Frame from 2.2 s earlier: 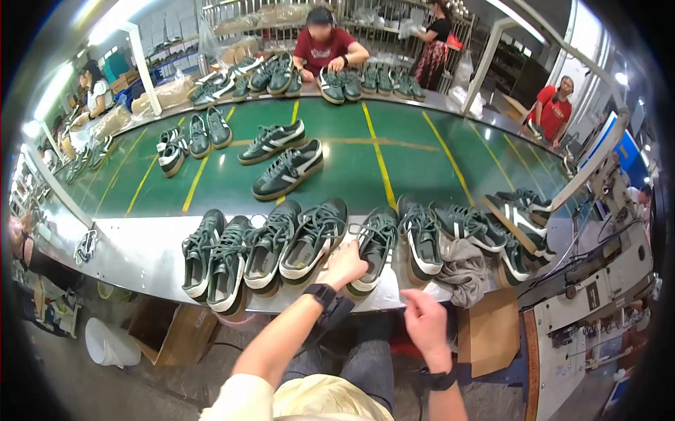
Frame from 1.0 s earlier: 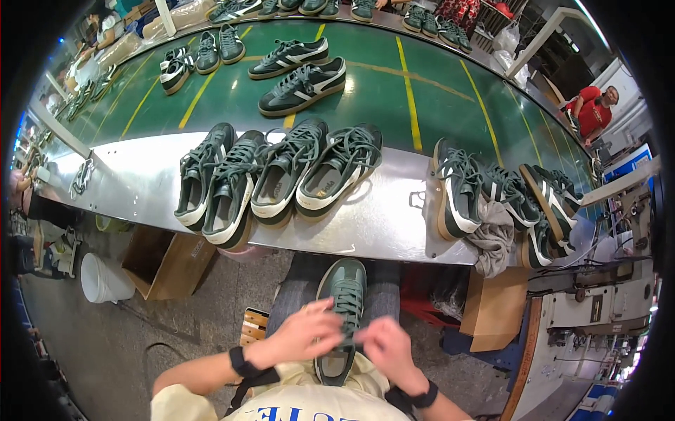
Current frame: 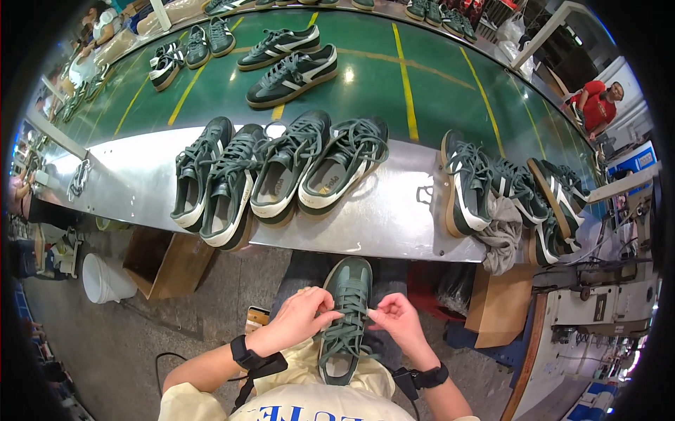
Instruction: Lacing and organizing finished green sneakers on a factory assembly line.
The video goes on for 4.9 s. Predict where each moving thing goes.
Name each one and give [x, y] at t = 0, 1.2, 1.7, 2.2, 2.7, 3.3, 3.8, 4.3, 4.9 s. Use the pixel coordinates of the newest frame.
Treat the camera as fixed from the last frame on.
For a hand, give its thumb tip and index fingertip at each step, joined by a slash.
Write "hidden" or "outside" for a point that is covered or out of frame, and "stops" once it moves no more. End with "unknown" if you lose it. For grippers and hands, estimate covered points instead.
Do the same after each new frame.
green sneaker with white stripes: [344, 319] [343, 321] [343, 322] [344, 322] [345, 322] [344, 320] [343, 323] outside hidden
left hand: [338, 316]/[329, 309] [323, 336]/[320, 320] [335, 329]/[325, 329] [322, 330]/[313, 322] [341, 350]/[338, 343] [272, 349]/[265, 339] [339, 357]/[337, 351] outside/[425, 413] [355, 284]/[355, 314]
right hand: [369, 312]/[377, 305] [370, 329]/[376, 320] [396, 327]/[390, 342] [388, 327]/[394, 324] [412, 330]/[413, 331] [399, 342]/[401, 339] [352, 348]/[355, 341] [396, 419]/[397, 407] [382, 356]/[366, 344]

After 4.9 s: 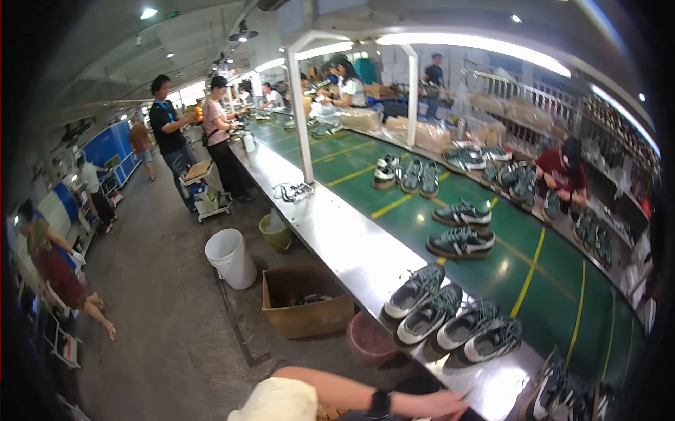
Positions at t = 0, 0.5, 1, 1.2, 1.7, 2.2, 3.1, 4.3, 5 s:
green sneaker with white stripes: hidden hidden outside [471, 403] [511, 369] stops
green sneaker with white stripes: [548, 387] [548, 387] [548, 387] [548, 387] [545, 384] outside outside outside outside
left hand: [464, 406]/outside outside outside/[423, 419] [448, 420]/[464, 385] [486, 386]/[501, 373] outside outside outside outside
right hand: outside outside outside outside/[502, 420] [551, 394]/[554, 396] outside outside outside outside

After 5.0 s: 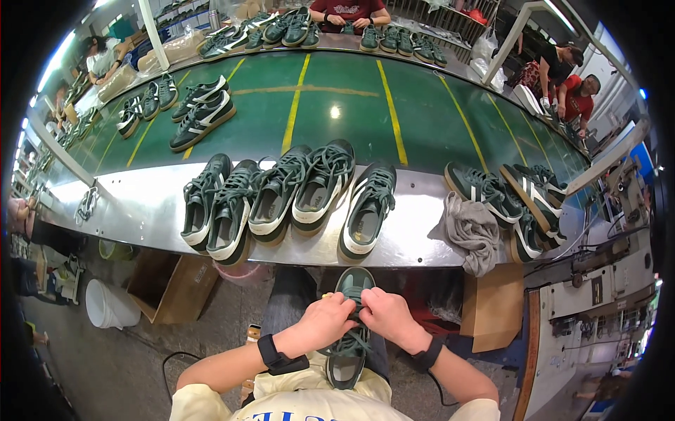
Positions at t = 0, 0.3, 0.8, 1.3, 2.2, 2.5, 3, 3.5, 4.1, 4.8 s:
green sneaker with white stripes: [351, 327] [349, 326] [351, 324] [351, 329] [342, 294] hidden hidden hidden [341, 329] [352, 326]
left hand: [354, 322]/[349, 312] [349, 322]/[337, 314] [346, 320]/[336, 317] [349, 319]/[350, 309] [358, 322]/[353, 318] [351, 320]/[339, 319] [354, 343]/[348, 334] [365, 330]/[359, 327] [329, 331]/[334, 334] [354, 341]/[346, 335]
right hand: [366, 306]/[367, 300] [369, 320]/[371, 312] [376, 317]/[382, 311] [361, 327]/[370, 318] [367, 319]/[370, 311] [380, 313]/[384, 309] [386, 324]/[389, 325] [382, 315]/[388, 311] [377, 319]/[386, 317] [375, 327]/[380, 321]

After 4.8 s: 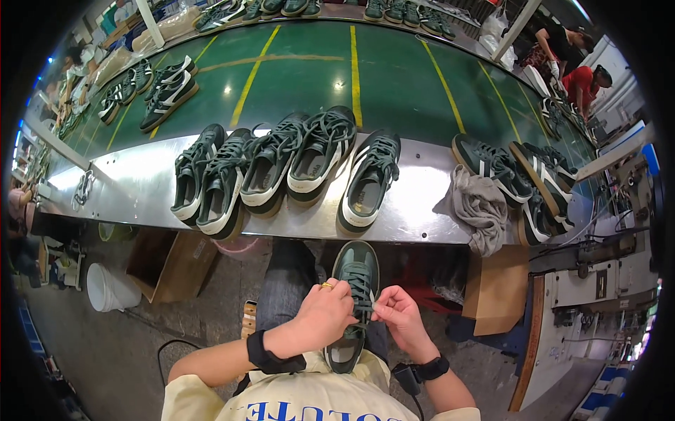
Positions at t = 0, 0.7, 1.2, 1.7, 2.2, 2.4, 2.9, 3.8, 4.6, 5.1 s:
green sneaker with white stripes: [351, 305] [352, 304] [356, 304] [354, 306] [354, 305] [355, 307] [354, 307] [359, 293] [387, 290] [387, 312]
left hand: [353, 320]/[345, 313] [340, 287]/[337, 286] [370, 346]/[369, 316] [334, 320]/[331, 315] [329, 325]/[332, 313] [306, 306]/[306, 301] [337, 328]/[329, 320] [348, 324]/[353, 312] [383, 358]/[383, 350] [387, 299]/[392, 303]
right hand: [377, 306]/[382, 299] [362, 334]/[367, 324] [368, 324]/[368, 334] [372, 321]/[370, 337] [385, 320]/[379, 330] [411, 319]/[397, 324] [405, 319]/[398, 330] [372, 323]/[377, 312] [364, 341]/[359, 329] outside

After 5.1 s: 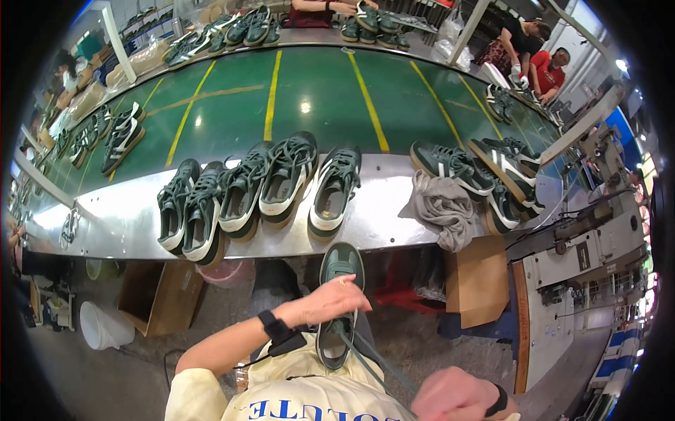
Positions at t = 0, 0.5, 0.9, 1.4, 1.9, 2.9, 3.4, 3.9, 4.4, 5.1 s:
green sneaker with white stripes: [334, 191] [334, 191] [334, 191] [334, 191] [338, 170] [288, 59] stops
green sneaker with white stripes: [340, 305] [341, 318] [341, 302] [376, 286] [373, 186] [317, 66] stops
green sneaker with white stripes: [245, 189] [245, 189] [245, 189] [245, 189] [245, 189] [291, 260] [312, 319] [306, 311] [311, 318] [308, 314]
left hand: [358, 306]/[366, 310] [359, 280]/[363, 289] [339, 340]/[335, 335] [364, 326]/[364, 275] [333, 201]/[324, 183] [283, 272]/[274, 241] [309, 340]/[300, 305] [301, 354]/[304, 344] [318, 302]/[308, 295] [308, 300]/[297, 297]
right hand: outside [365, 328]/[362, 321] [355, 331]/[342, 300] [371, 322]/[384, 300] [381, 218]/[386, 195] [337, 292]/[350, 254] [326, 349]/[342, 318] [333, 366]/[333, 361] [319, 290]/[326, 280] [316, 296]/[321, 289]

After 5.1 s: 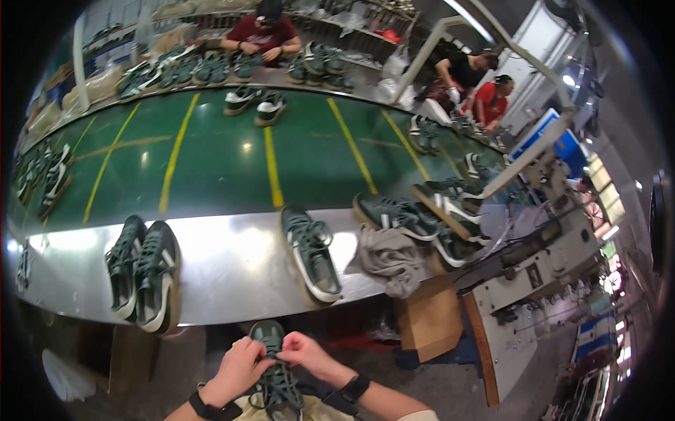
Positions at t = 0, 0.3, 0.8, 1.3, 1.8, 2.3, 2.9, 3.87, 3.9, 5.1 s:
green sneaker with white stripes: [274, 374] [276, 375] [277, 371] [274, 336] [285, 367] [275, 378] [280, 375] [277, 377] stops
left hand: [272, 360]/[260, 357] [272, 374]/[260, 368] [271, 363]/[260, 360] [268, 369]/[261, 361] [266, 384]/[255, 374] [256, 396]/[245, 392] [267, 379]/[258, 376] [255, 391]/[256, 402] [259, 392]/[260, 404] [229, 396]/[230, 405]
right hand: [278, 353]/[282, 347] [277, 361]/[284, 354] [295, 361]/[300, 355] [262, 358]/[266, 353] [287, 370]/[295, 362] [319, 372]/[323, 367] [311, 368]/[313, 361] [309, 366]/[308, 377] [308, 359]/[305, 369] [304, 389]/[303, 384]

